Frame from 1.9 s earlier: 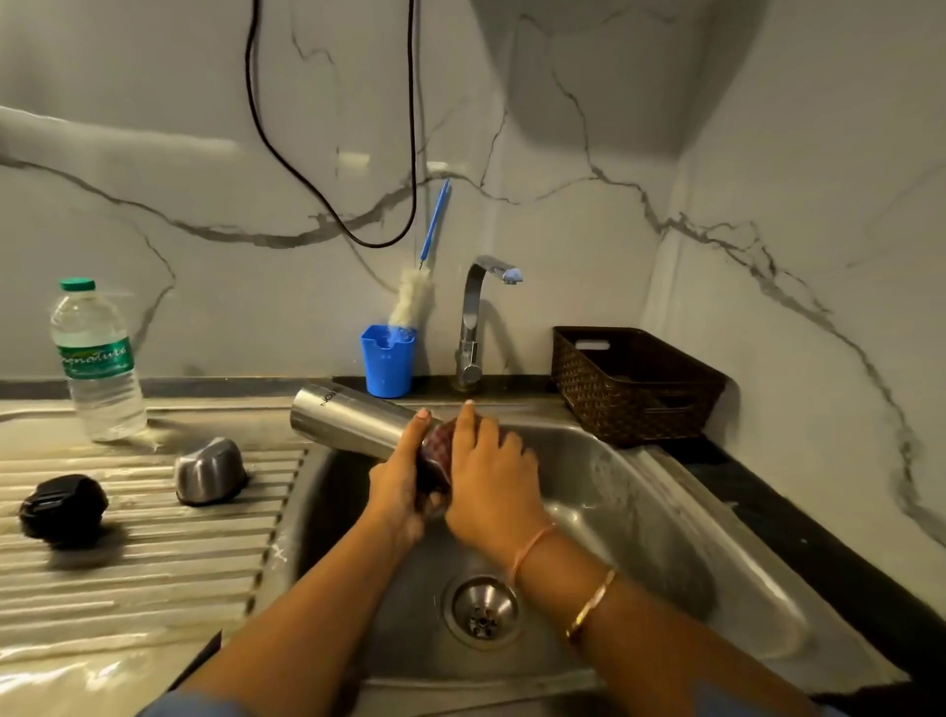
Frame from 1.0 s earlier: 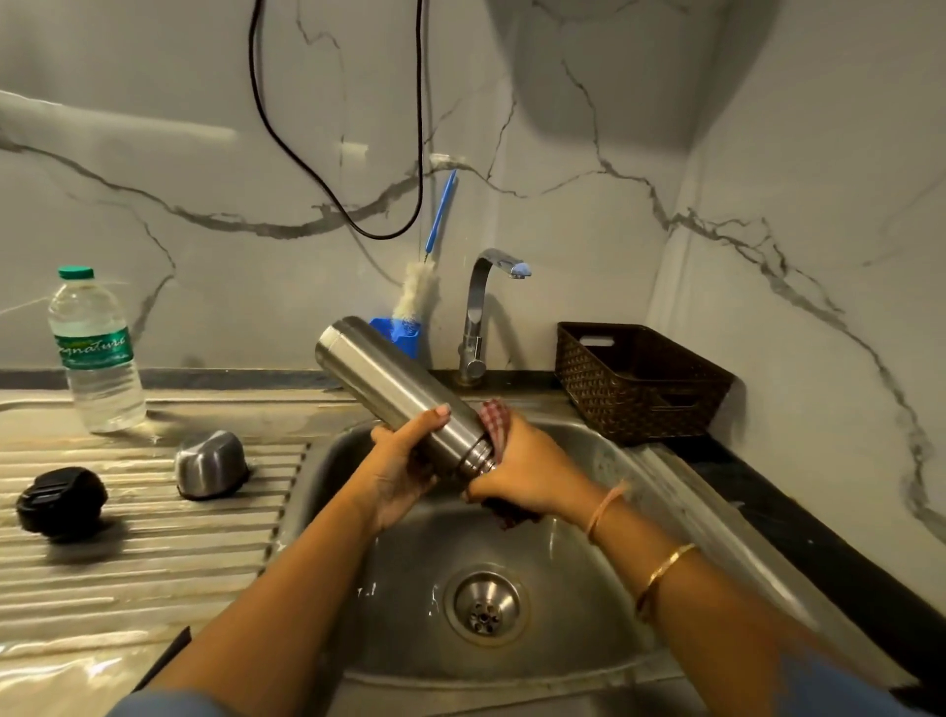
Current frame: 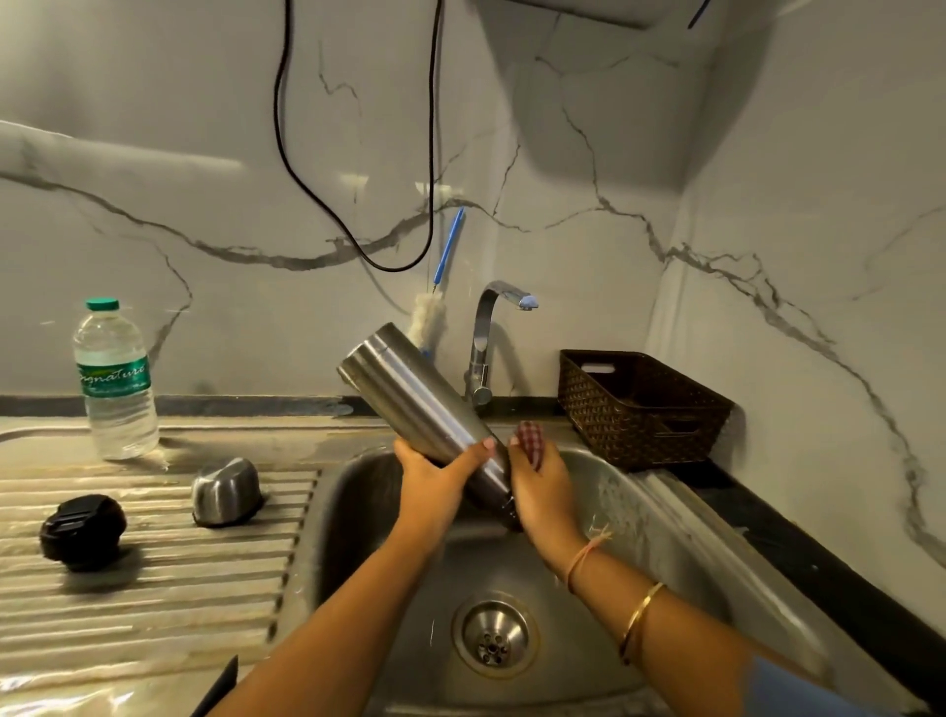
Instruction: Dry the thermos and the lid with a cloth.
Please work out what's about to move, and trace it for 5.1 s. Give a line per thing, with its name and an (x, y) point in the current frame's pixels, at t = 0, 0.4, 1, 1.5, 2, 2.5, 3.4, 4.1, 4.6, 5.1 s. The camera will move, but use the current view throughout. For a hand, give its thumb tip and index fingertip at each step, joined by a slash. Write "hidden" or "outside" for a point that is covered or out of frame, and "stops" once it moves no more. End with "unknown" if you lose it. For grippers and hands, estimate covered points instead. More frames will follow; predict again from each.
stainless steel thermos: (432, 418) (463, 451) (435, 423) (472, 422) (453, 438) (464, 450) (456, 468) (427, 461) (451, 470) (436, 478)
red checked cloth: (529, 445) (462, 418) (443, 446) (509, 347) (473, 388) (473, 318) (438, 320) (433, 398) (473, 419) (454, 369)
left hand: (494, 447)/(421, 410) (453, 425)/(475, 422) (421, 411)/(457, 419) (477, 426)/(479, 414) (450, 417)/(470, 424) (444, 397)/(483, 412) (433, 383)/(454, 393) (399, 373)/(421, 391) (445, 379)/(422, 378) (424, 380)/(418, 388)
right hand: (511, 433)/(517, 424) (449, 413)/(461, 367) (429, 452)/(452, 388) (483, 268)/(476, 292) (450, 383)/(480, 343) (455, 310)/(467, 294) (425, 312)/(434, 280) (412, 402)/(427, 355) (457, 334)/(420, 358) (435, 367)/(447, 329)

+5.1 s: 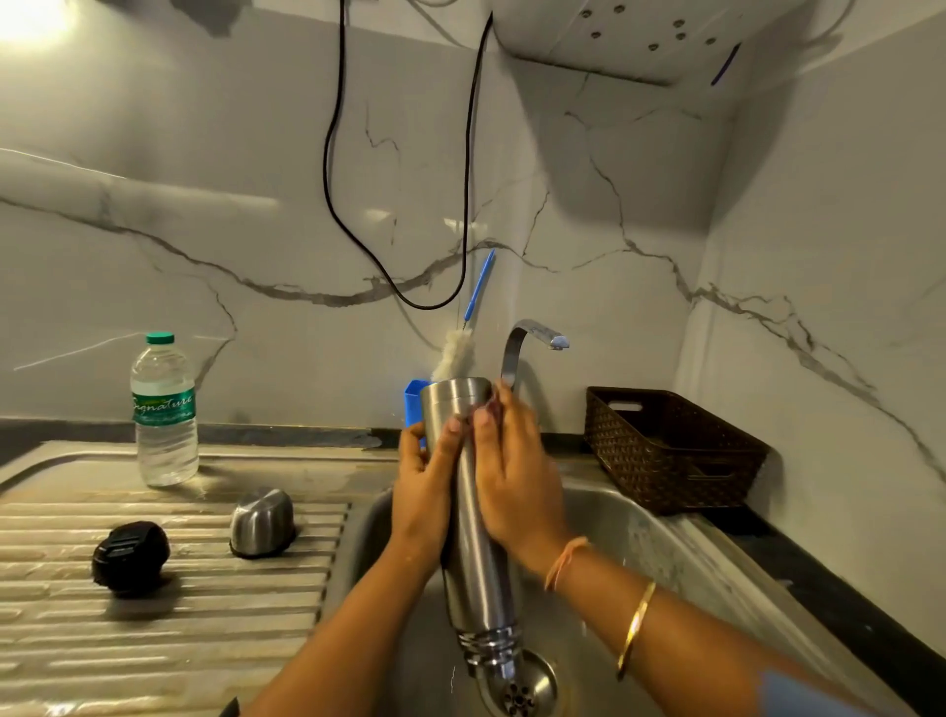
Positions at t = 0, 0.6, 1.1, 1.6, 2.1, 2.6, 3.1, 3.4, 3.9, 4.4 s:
stainless steel thermos: (471, 517) (471, 529) (483, 550) (448, 476) (405, 452) (467, 442) (493, 523) (510, 435) (487, 434) (525, 466)
red checked cloth: (492, 409) (496, 402) (500, 397) (496, 592) (498, 495) (530, 531) (511, 395) (558, 448) (572, 529) (627, 487)
left hand: (463, 420)/(454, 426) (483, 426)/(446, 421) (480, 435)/(485, 425) (405, 385)/(394, 392) (368, 383)/(323, 418) (507, 408)/(423, 376) (510, 493)/(469, 423) (544, 475)/(490, 394) (493, 402)/(433, 361) (487, 502)/(453, 428)
right hand: (476, 408)/(485, 370) (500, 421)/(462, 447) (485, 385)/(485, 374) (486, 464)/(454, 512) (471, 491)/(497, 460) (534, 456)/(513, 466) (435, 435)/(419, 399) (475, 359)/(467, 388) (549, 453)/(524, 482) (609, 432)/(605, 443)

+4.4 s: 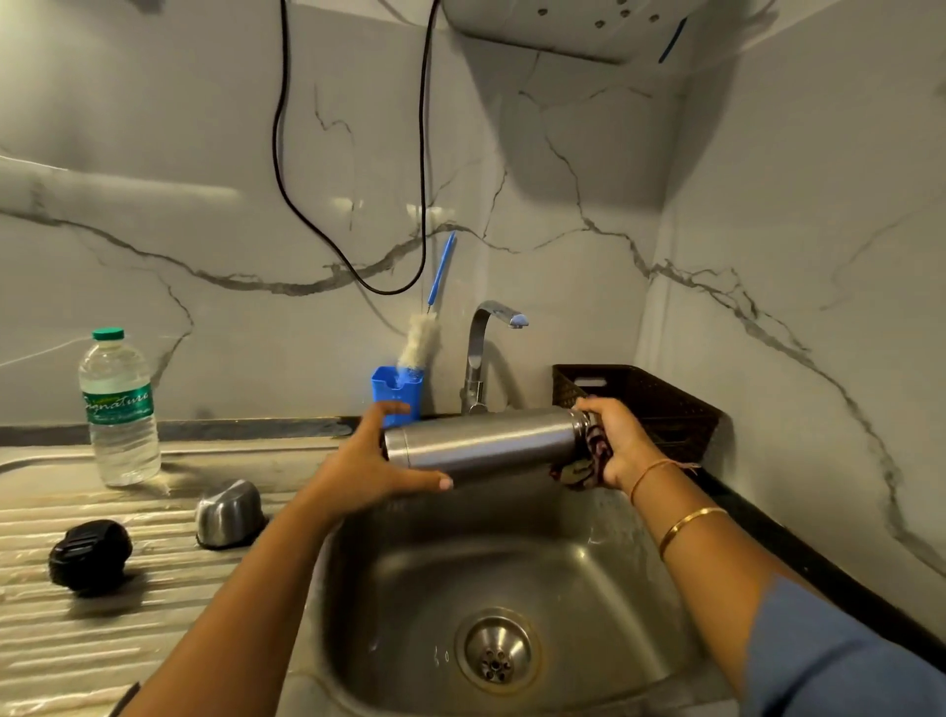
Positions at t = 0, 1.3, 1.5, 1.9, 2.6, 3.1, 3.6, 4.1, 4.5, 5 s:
stainless steel thermos: (488, 441) (418, 463) (435, 483) (384, 474) (112, 443) outside (4, 439) (9, 437) (2, 437) (0, 442)
red checked cloth: (587, 455) (471, 527) (485, 521) (474, 493) (458, 500) (444, 506) (445, 506) (435, 519) (436, 524) (450, 533)
left hand: (450, 477)/(416, 408) (438, 487)/(380, 416) (431, 550)/(394, 430) (400, 476)/(358, 432) (120, 405)/(64, 382) (8, 421)/outside (19, 408)/outside (26, 463)/outside (18, 415)/outside (117, 586)/(100, 521)
right hand: (568, 404)/(565, 415) (432, 430)/(416, 424) (426, 437)/(407, 467) (436, 420)/(427, 448) (426, 435)/(429, 452) (417, 440)/(422, 445) (420, 443)/(424, 449) (405, 459)/(413, 465) (406, 476)/(404, 501) (420, 493)/(419, 515)

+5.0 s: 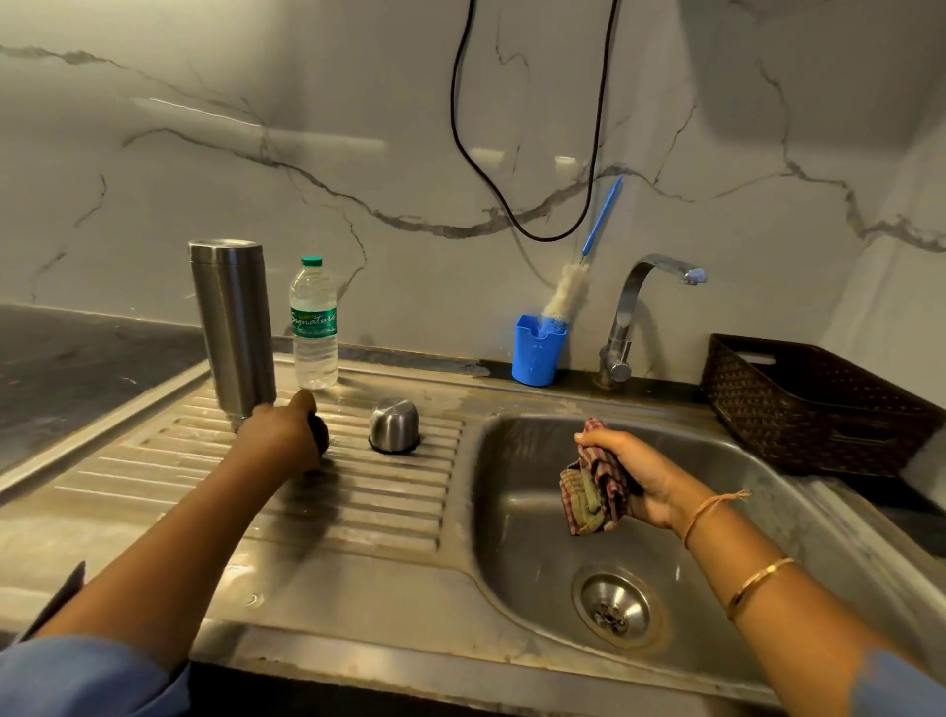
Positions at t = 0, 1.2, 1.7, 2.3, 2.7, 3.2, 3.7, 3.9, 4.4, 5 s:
red checked cloth: (596, 483) (627, 411) (643, 472) (658, 472) (667, 478) (606, 411) (648, 400) (675, 470) (639, 468) (651, 495)
black thermos lid: (310, 435) (597, 434) (627, 444) (635, 427) (670, 407) (661, 422) (652, 435) (649, 440) (628, 430) (572, 419)
left hand: (321, 463)/(308, 411) (630, 456)/(635, 400) (648, 475)/(648, 393) (653, 465)/(655, 395) (691, 438)/(662, 382) (601, 382)/(639, 390) (648, 421)/(637, 398) (654, 460)/(655, 402) (641, 458)/(609, 386) (555, 403)/(576, 411)
right hand: (571, 440)/(565, 460) (614, 403)/(624, 387) (650, 387)/(636, 405) (665, 381)/(630, 407) (671, 386)/(619, 400) (598, 410)/(615, 366) (634, 388)/(632, 363) (657, 394)/(634, 420) (657, 404)/(609, 425) (610, 443)/(613, 410)

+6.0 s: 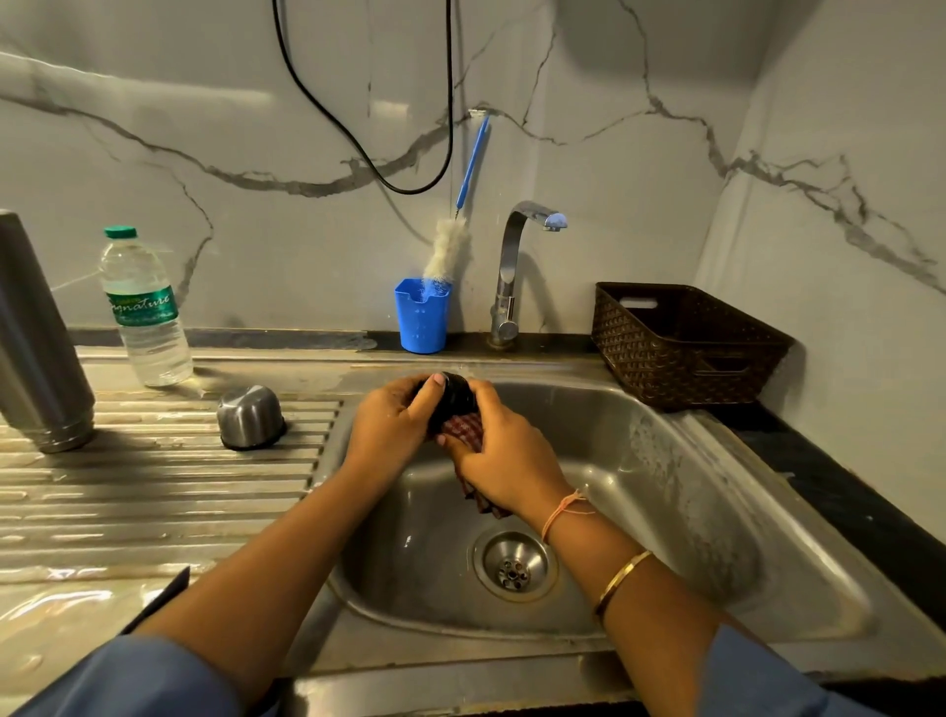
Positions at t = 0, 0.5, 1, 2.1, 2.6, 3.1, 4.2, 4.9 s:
red checked cloth: (470, 451) (493, 461) (500, 440) (487, 439) (541, 440) (529, 452) (499, 461) (477, 398)
black thermos lid: (451, 399) (462, 385) (449, 403) (461, 411) (438, 387) (446, 424) (477, 408) (481, 421)
left hand: (439, 372)/(447, 371) (456, 386)/(451, 362) (469, 430)/(448, 385) (484, 433)/(462, 377) (466, 409)/(431, 357) (457, 448)/(455, 395) (496, 412)/(494, 382) (497, 449)/(489, 416)
right hand: (437, 432)/(458, 370) (453, 419)/(467, 375) (510, 372)/(497, 378) (502, 368)/(499, 383) (553, 373)/(554, 400) (533, 384)/(534, 417) (500, 397)/(460, 407) (464, 385)/(479, 382)

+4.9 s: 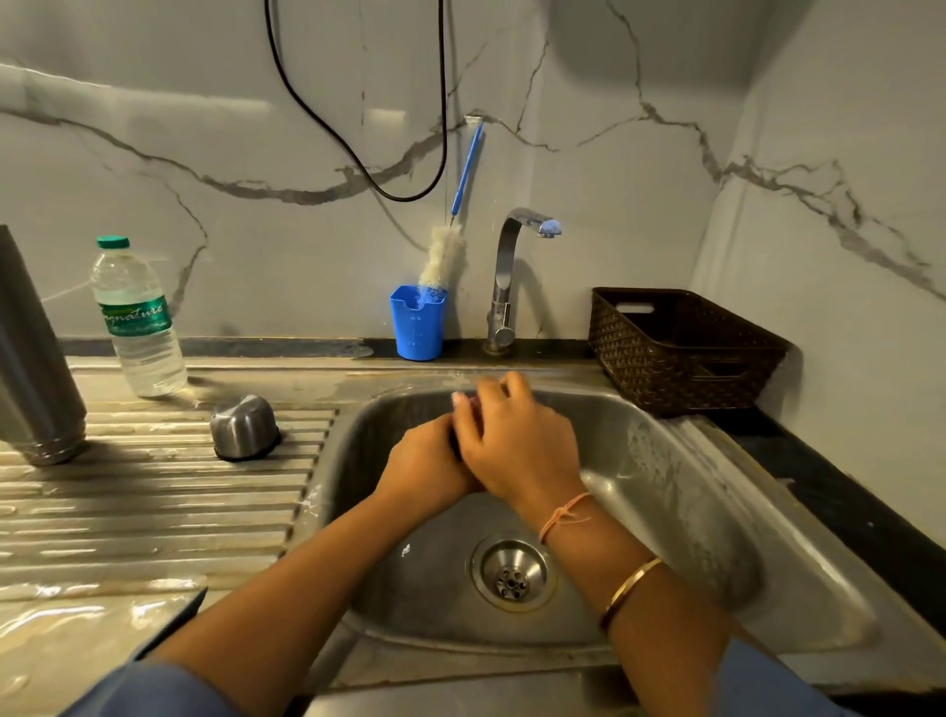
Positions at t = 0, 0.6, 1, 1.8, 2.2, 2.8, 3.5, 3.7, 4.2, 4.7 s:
red checked cloth: (473, 407) (559, 458) (525, 460) (506, 474) (528, 421) (519, 469) (510, 470) (485, 478) (479, 477) (489, 473)
black thermos lid: (477, 430) (481, 440) (457, 444) (461, 429) (461, 395) (451, 431) (192, 458) (133, 435) (149, 425) (153, 425)
left hand: (493, 458)/(485, 424) (491, 438)/(495, 403) (458, 410)/(464, 409) (486, 420)/(458, 401) (496, 411)/(456, 363) (481, 431)/(439, 387) (233, 470)/(204, 430) (173, 444)/(130, 414) (163, 441)/(150, 400) (176, 445)/(141, 378)
right hand: (459, 393)/(474, 390) (560, 383)/(559, 413) (519, 382)/(524, 412) (476, 415)/(448, 435) (532, 339)/(523, 375) (510, 393)/(511, 434) (496, 395)/(494, 428) (465, 399)/(472, 440) (463, 404)/(467, 444) (478, 398)/(473, 433)

